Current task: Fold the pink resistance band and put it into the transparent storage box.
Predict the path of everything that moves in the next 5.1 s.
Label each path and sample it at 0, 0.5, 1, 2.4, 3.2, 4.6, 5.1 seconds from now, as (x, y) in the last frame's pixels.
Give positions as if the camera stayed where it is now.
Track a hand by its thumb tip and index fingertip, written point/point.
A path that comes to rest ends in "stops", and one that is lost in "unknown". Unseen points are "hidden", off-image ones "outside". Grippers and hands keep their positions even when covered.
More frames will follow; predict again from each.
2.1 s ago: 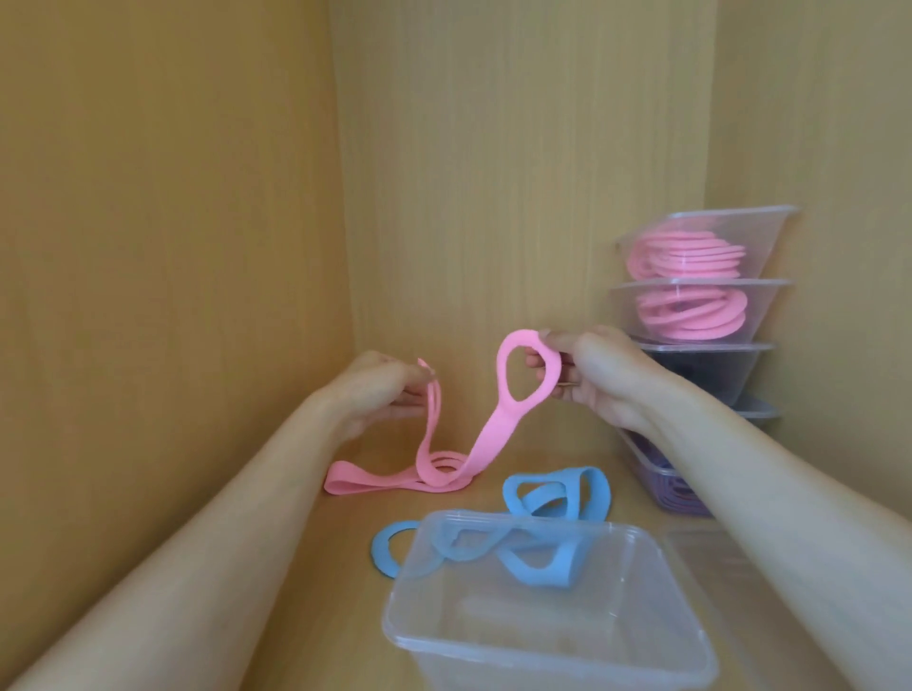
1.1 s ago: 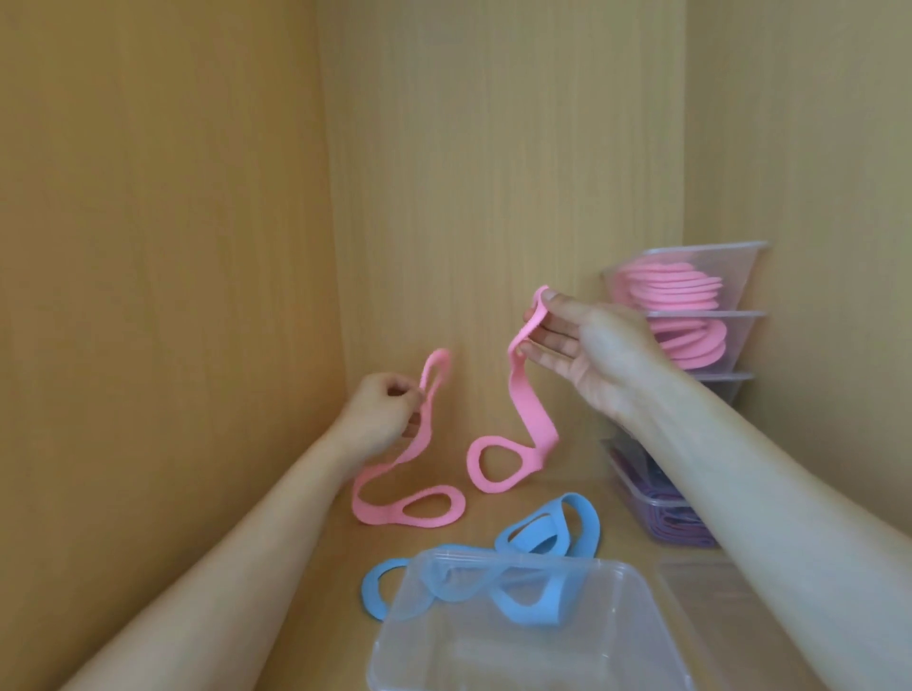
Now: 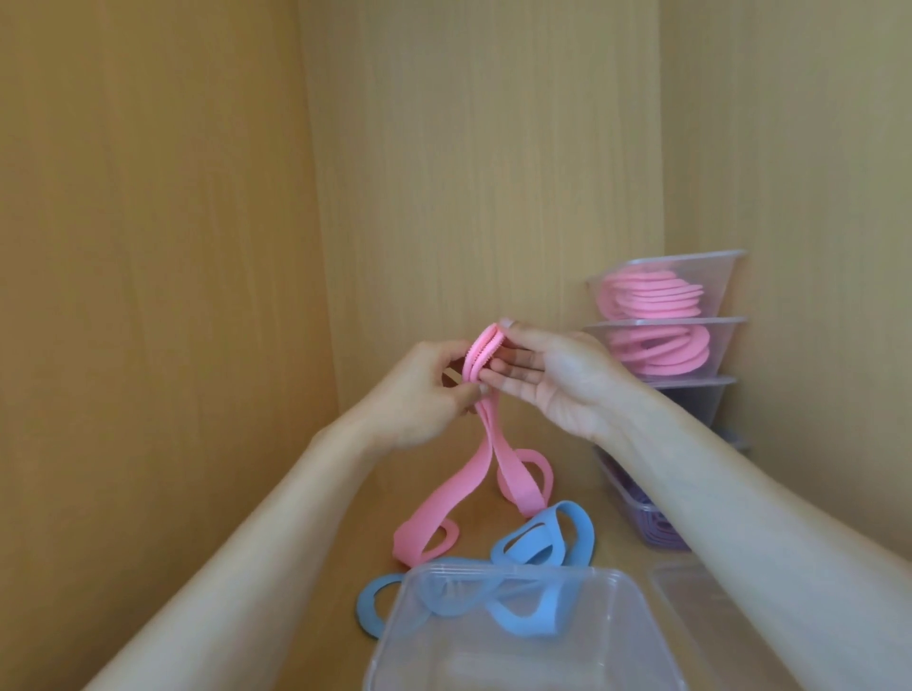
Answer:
pink resistance bands: (487, 435) (476, 426) (471, 352) (518, 264) (557, 304) (485, 461) (477, 459)
left hand: (481, 382)/(494, 375) (444, 361)/(468, 354) (463, 370)/(464, 358) (494, 441)/(509, 420) (429, 344)/(428, 345) (459, 359)/(478, 375) (453, 311)/(488, 376)
right hand: (496, 326)/(486, 338) (496, 334)/(487, 324) (453, 223)/(460, 211) (539, 53)/(557, 46) (618, 118)/(633, 130) (471, 407)/(452, 367) (467, 379)/(471, 374)

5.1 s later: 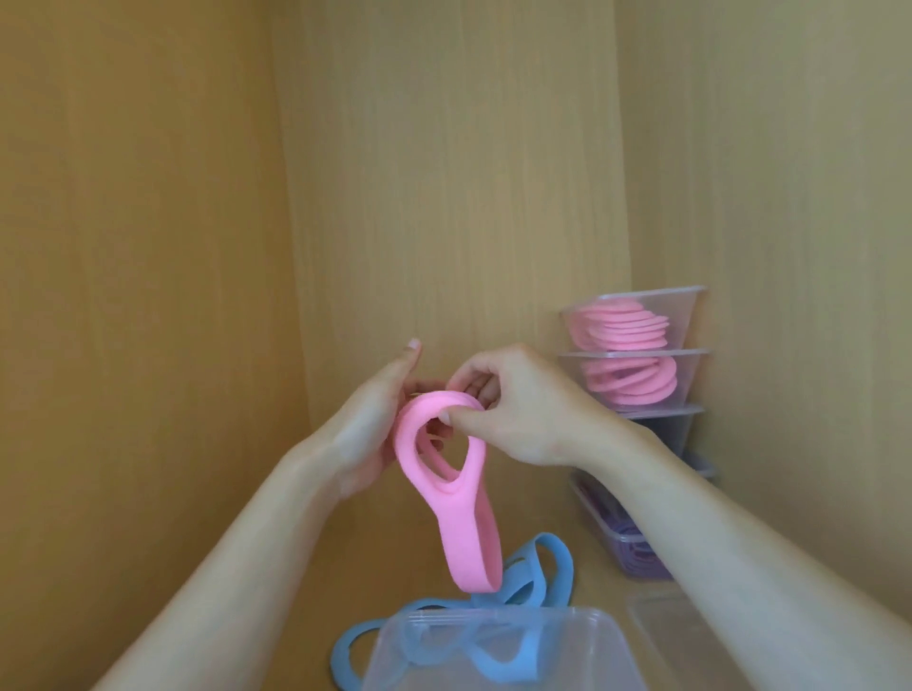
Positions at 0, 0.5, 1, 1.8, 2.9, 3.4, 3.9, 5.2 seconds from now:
pink resistance bands: (456, 496) (473, 421) (415, 406) (470, 406) (472, 449) (491, 627) outside hidden
transparent box lid: (684, 641) (684, 641) (684, 641) (684, 641) (684, 641) (684, 641) (684, 641) outside
left hand: (429, 346)/(465, 409) (449, 420)/(479, 450) (413, 427)/(429, 423) (464, 434)/(480, 401) (453, 443)/(473, 454) (480, 596)/(479, 561) outside/(505, 690) unknown
right hand: (444, 415)/(448, 409) (478, 358)/(479, 339) (424, 399)/(422, 377) (479, 372)/(481, 375) (494, 414)/(496, 420) (524, 592)/(539, 621) outside outside

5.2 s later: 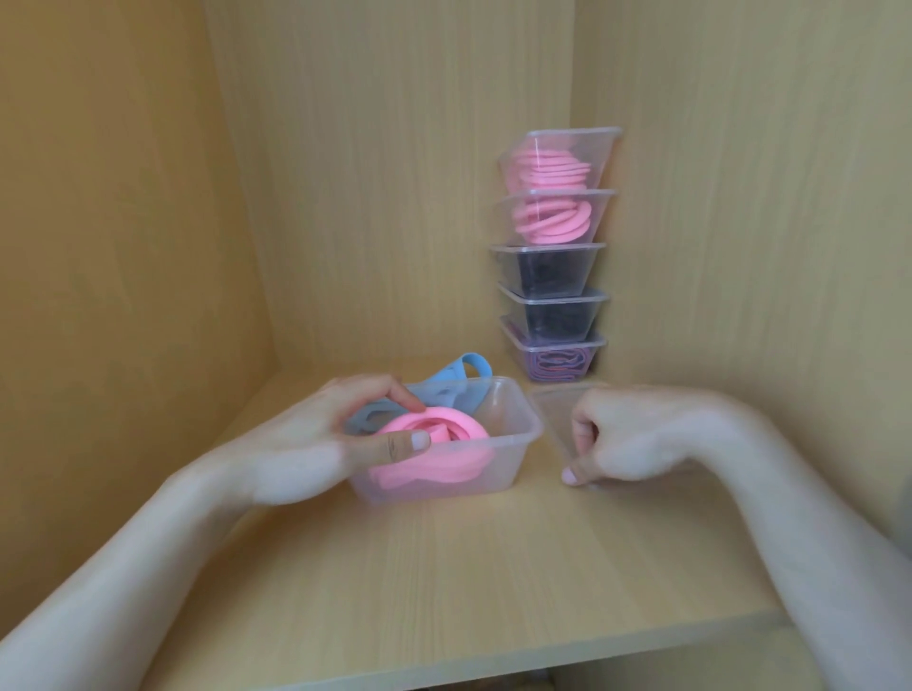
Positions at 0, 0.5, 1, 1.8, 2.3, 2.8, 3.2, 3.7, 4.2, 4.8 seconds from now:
transparent box lid: (577, 423) (579, 420) (578, 415) (554, 283) (445, 333) (433, 377) (436, 356) (449, 386) (456, 407) (455, 407)
right hand: (558, 477)/(592, 468) (563, 473)/(606, 453) (569, 455)/(593, 450) (616, 258)/(608, 247) (524, 324)/(514, 299) (492, 368)/(485, 355) (505, 344)/(489, 348) (503, 359)/(481, 366) (504, 372)/(483, 375) (498, 379)/(465, 390)

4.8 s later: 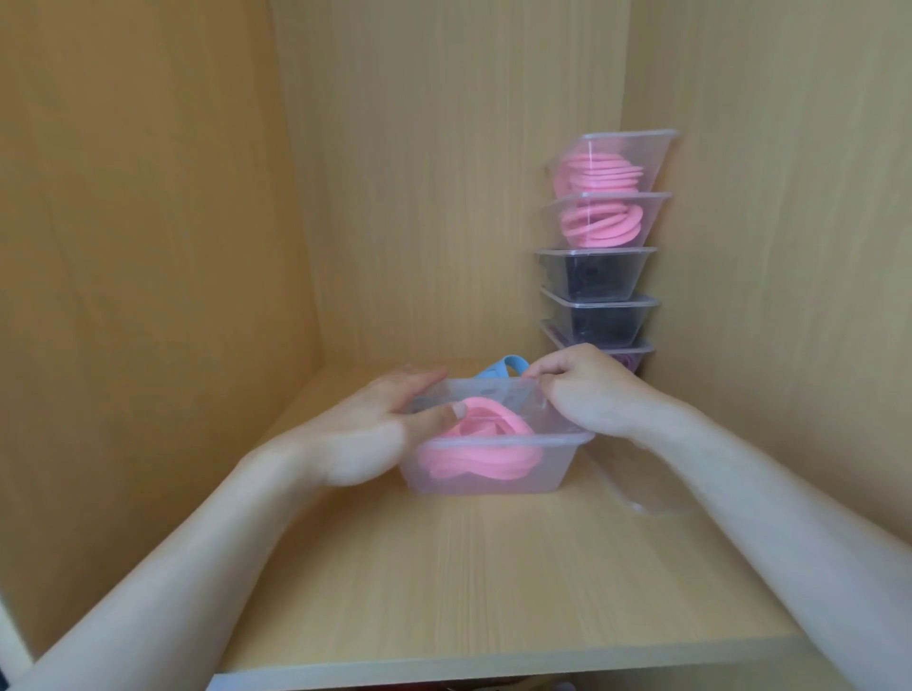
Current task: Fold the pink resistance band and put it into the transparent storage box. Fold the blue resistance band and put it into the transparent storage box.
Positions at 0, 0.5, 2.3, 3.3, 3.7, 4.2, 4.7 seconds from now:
pink resistance bands: (482, 442) (482, 442) (475, 382) (416, 272) (548, 47) (589, 115) (586, 114)
transparent storage box: (492, 445) (492, 445) (487, 380) (423, 259) (557, 38) (604, 111) (597, 114)
transparent box lid: (492, 410) (492, 412) (495, 349) (423, 225) outside (603, 84) (594, 87)
transparent storage box: hidden hidden (498, 440) (482, 427) stops
left hand: (466, 403)/(450, 367) (463, 405)/(464, 369) (458, 428)/(424, 324) (377, 297)/(379, 280) (367, 317)/(379, 300) (368, 328)/(382, 320) (345, 394)/(380, 365)
right hand: (545, 381)/(511, 390) (523, 384)/(505, 410) (474, 361)/(473, 306) (446, 291)/(458, 211) (541, 83)/outside (584, 117)/(602, 79) (580, 94)/(614, 55)

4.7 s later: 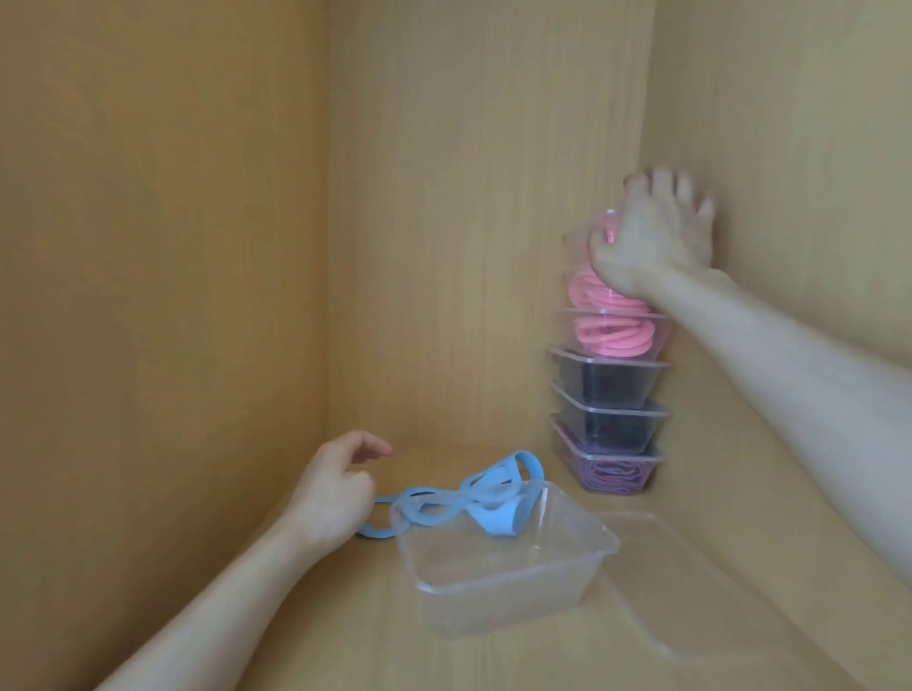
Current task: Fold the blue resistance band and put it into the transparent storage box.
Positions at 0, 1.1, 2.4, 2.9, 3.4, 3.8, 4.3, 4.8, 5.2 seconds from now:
blue resistance bands: (463, 502) (455, 501) (501, 401) (496, 408) (486, 403) (465, 354) (448, 303) (482, 262) (459, 262)
left hand: (355, 487)/(394, 458) (368, 474)/(368, 482) (434, 317)/(438, 316) (479, 312)/(497, 322) (456, 289)/(479, 294) (421, 235)/(426, 235) (455, 314)/(448, 298) (468, 362)/(479, 349) (416, 356)/(441, 358)
right hand: (602, 226)/(631, 197) (509, 509)/(501, 494) (505, 319)/(504, 328) (493, 324)/(493, 319) (485, 326)/(477, 324) (466, 232)/(470, 232) (456, 138)/(468, 142) (488, 86)/(498, 86) (480, 85)/(489, 88)

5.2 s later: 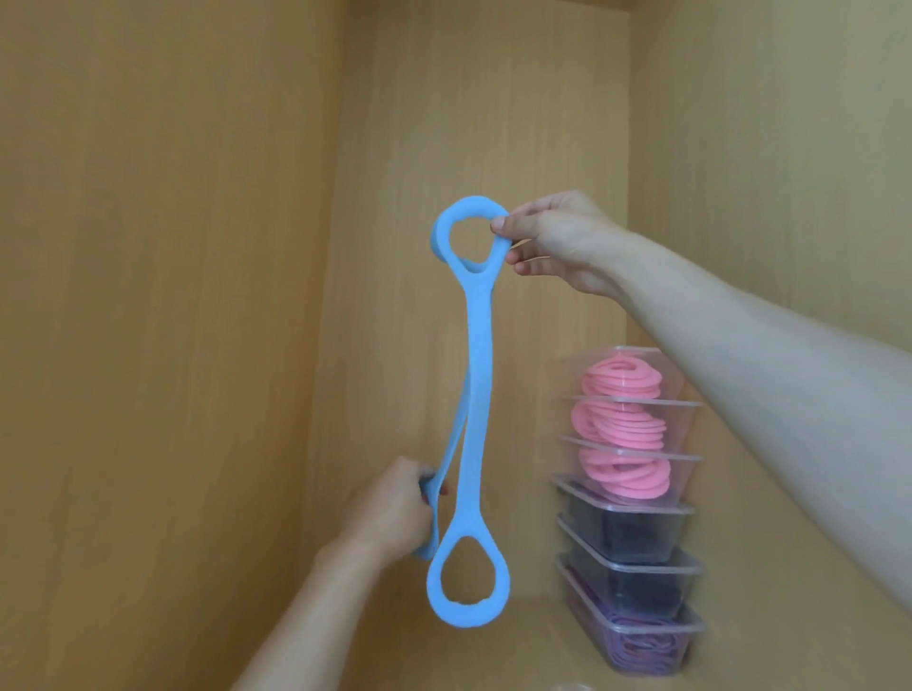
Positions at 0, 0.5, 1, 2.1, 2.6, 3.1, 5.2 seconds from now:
blue resistance bands: (475, 406) (491, 392) (532, 400) (450, 509) (483, 540) (496, 527) outside
left hand: (416, 501)/(445, 505) (487, 536)/(495, 537) (457, 531)/(448, 515) (448, 437)/(457, 461) (470, 472)/(488, 495) (489, 491)/(495, 470) outside
right hand: (493, 230)/(499, 232) (512, 216)/(519, 218) (605, 264)/(612, 265) (446, 456)/(464, 456) (476, 486)/(484, 463) (499, 461)/(506, 451) outside

